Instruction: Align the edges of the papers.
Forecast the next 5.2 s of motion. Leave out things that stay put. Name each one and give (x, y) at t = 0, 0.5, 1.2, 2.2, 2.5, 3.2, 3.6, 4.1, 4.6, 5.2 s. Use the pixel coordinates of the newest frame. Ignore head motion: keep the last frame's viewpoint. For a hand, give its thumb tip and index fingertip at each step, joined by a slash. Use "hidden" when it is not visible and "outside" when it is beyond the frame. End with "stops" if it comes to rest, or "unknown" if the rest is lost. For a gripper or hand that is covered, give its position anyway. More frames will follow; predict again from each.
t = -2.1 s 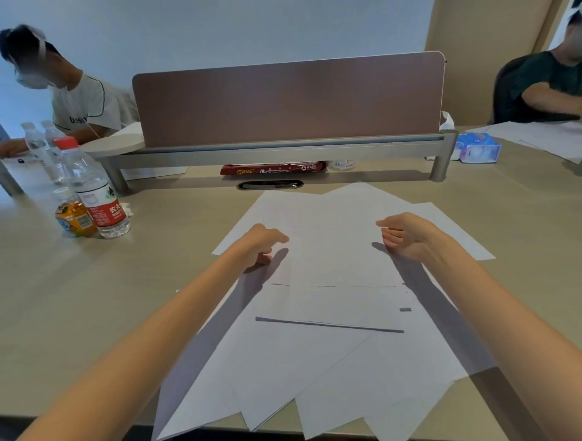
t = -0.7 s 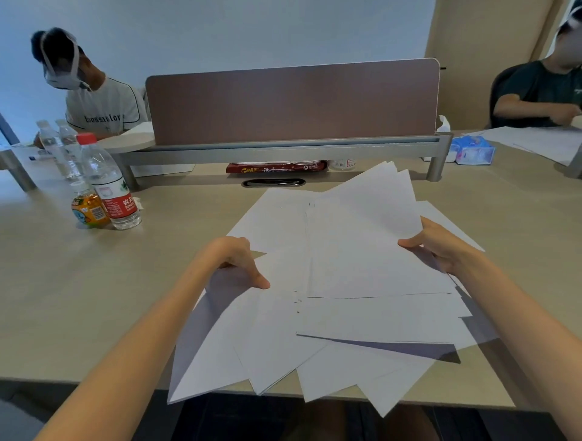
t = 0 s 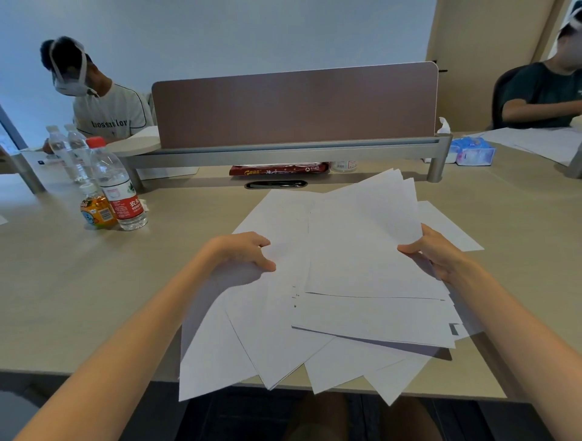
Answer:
stack of white papers: (366, 261) (366, 251) (331, 217) (264, 259) (257, 244) (240, 206) (310, 245) (356, 233) (398, 217) (401, 229)
left hand: (275, 264)/(265, 243) (239, 225)/(241, 214) (232, 233)/(232, 240) (235, 247)/(235, 241) (222, 237)/(225, 227) (206, 214)/(209, 201) (274, 224)/(283, 227) (327, 224)/(325, 223) (377, 203)/(364, 207) (368, 216)/(350, 213)
right hand: (403, 251)/(395, 227) (409, 247)/(409, 220) (366, 218)/(366, 198) (332, 232)/(329, 228) (343, 241)/(344, 226) (345, 224)/(345, 220) (346, 210)/(341, 214) (388, 211)/(386, 205) (432, 205)/(433, 207) (439, 217)/(444, 212)

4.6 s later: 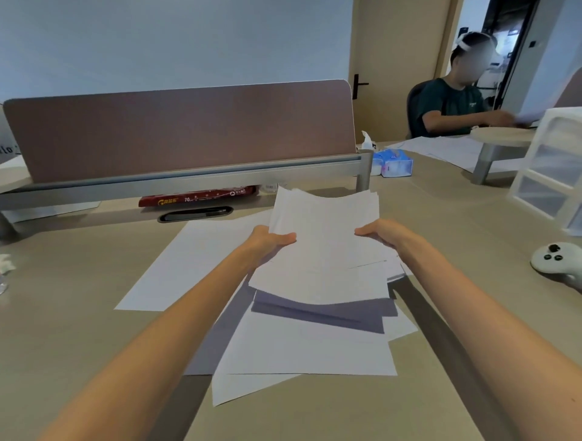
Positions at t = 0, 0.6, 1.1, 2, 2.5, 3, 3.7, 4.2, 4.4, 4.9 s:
stack of white papers: (326, 247) (331, 259) (329, 257) (268, 246) (220, 293) (221, 293) (212, 286) (256, 273) (278, 280) (249, 257)
left hand: (300, 236)/(289, 238) (295, 247)/(275, 246) (300, 236)/(290, 234) (236, 255)/(237, 246) (180, 307)/(183, 292) (181, 305)/(185, 293) (172, 306)/(176, 291) (218, 290)/(221, 283) (237, 293)/(238, 293) (212, 263)/(207, 256)
right hand: (357, 232)/(359, 232) (367, 241)/(371, 236) (369, 245)/(377, 239) (342, 237)/(339, 242) (309, 285)/(322, 267) (302, 289)/(315, 270) (308, 267)/(315, 265) (330, 254)/(332, 272) (320, 256)/(324, 271) (297, 263)/(297, 246)

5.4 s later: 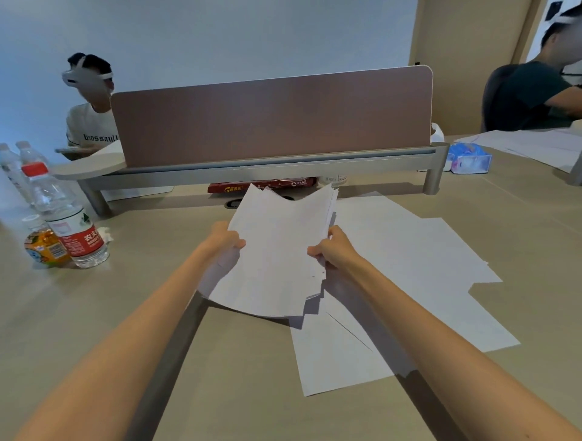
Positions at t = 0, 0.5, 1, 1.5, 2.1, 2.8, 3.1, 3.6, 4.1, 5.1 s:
stack of white papers: (277, 250) (277, 259) (274, 257) (256, 242) (206, 229) (210, 251) (207, 254) (238, 268) (247, 278) (248, 267)
white paper sheet: (368, 218) (368, 218) (368, 218) (368, 218) (368, 218) (310, 223) (299, 205) (256, 254) (222, 294) hidden
left hand: (242, 242)/(243, 240) (236, 234)/(221, 248) (243, 247)/(238, 249) (222, 243)/(222, 232) (164, 241)/(160, 226) (169, 260)/(167, 248) (165, 266)/(161, 252) (201, 270)/(202, 264) (219, 282)/(218, 275) (213, 283)/(215, 268)
right hand: (312, 254)/(320, 243) (310, 259)/(317, 250) (310, 259)/(317, 253) (335, 251)/(332, 240) (336, 253)/(337, 242) (310, 239)/(318, 228) (329, 214)/(332, 218) (316, 253)/(311, 246) (314, 277)/(298, 271) (341, 270)/(342, 250)

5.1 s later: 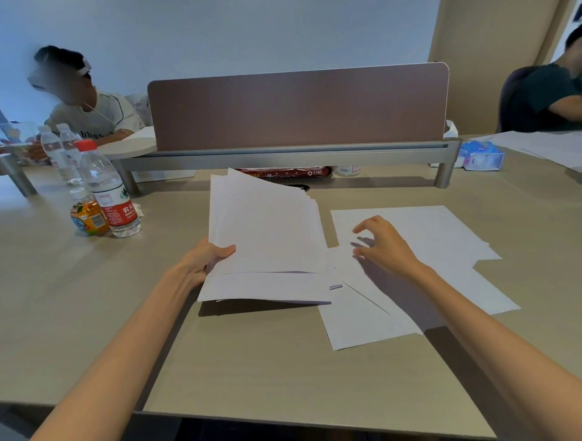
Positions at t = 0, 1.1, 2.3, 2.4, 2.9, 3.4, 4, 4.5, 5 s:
stack of white papers: (268, 241) (322, 237) (351, 257) (351, 257) (360, 249) (396, 251) (375, 253) (371, 264) (367, 267)
white paper sheet: hidden hidden (292, 229) (292, 229) (292, 229) (292, 229) (300, 234) (306, 227) (293, 172)
left hand: (237, 252)/(239, 240) (286, 244)/(290, 230) (312, 257)/(313, 242) (311, 257)/(312, 241) (327, 244)/(327, 237) (313, 262)/(314, 246) (278, 235)/(252, 237) (279, 228)/(271, 230) (241, 148)/(239, 149)
right hand: (352, 248)/(354, 230) (429, 247)/(427, 238) (399, 218)/(404, 224) (400, 216)/(407, 221) (399, 239)/(395, 237) (443, 248)/(437, 235) (415, 250)/(408, 235) (417, 251)/(408, 237) (418, 250)/(410, 245)

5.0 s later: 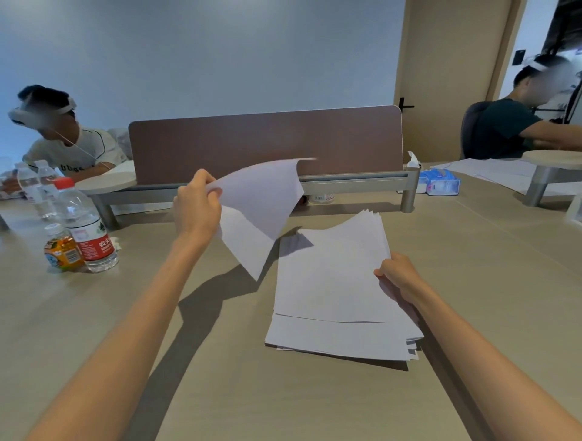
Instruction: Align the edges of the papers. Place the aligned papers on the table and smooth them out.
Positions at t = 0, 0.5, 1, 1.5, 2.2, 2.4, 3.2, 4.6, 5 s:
stack of white papers: (338, 291) (343, 297) (334, 291) (334, 288) (336, 263) (334, 241) (327, 192) (325, 199) (328, 200)
white paper sheet: (257, 207) (303, 264) (325, 282) hidden hidden hidden hidden hidden hidden
left hand: (214, 184)/(212, 185) (263, 266)/(260, 265) (290, 288)/(267, 270) (302, 293)/(279, 267) (291, 267)/(274, 263) (282, 236)/(288, 240) (284, 190)/(285, 186) (283, 164)/(277, 157) (285, 184)/(274, 178)
right hand: (384, 272)/(376, 268) (388, 273)/(387, 274) (377, 260)/(381, 275) (371, 249)/(379, 254) (370, 262)/(365, 243) (370, 240)/(369, 216) (369, 183)/(370, 171) (360, 155)/(373, 149) (366, 172)/(380, 166)

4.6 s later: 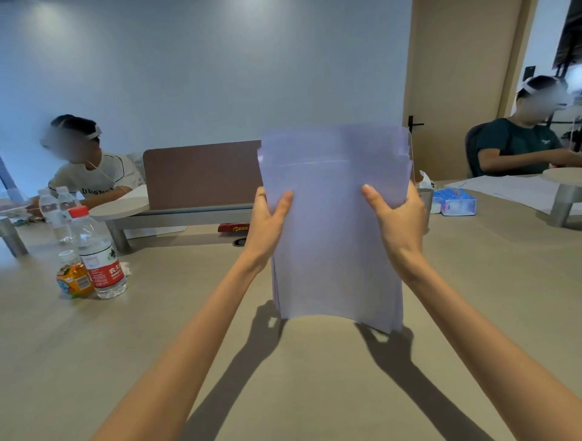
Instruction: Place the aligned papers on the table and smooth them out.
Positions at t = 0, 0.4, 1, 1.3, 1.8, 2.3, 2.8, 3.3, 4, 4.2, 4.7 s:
stack of white papers: (335, 227) (338, 229) (341, 232) (342, 238) (339, 240) (343, 226) (329, 267) (328, 258) (325, 268) (329, 268) (331, 250)
left hand: (290, 192)/(285, 185) (293, 212)/(282, 205) (295, 174)/(258, 127) (299, 183)/(284, 145) (291, 191)/(260, 161) (286, 195)/(283, 155) (277, 254)/(281, 247) (270, 259)/(272, 248) (264, 254)/(265, 246) (268, 245)/(266, 232) (265, 229)/(260, 217)
right hand: (370, 183)/(383, 176) (376, 200)/(392, 193) (386, 170)/(426, 128) (385, 179)/(396, 134) (387, 205)/(388, 182) (354, 181)/(354, 185) (373, 216)/(417, 156) (389, 249)/(393, 231) (389, 262)/(378, 246) (383, 253)/(376, 236) (381, 238)/(381, 222)

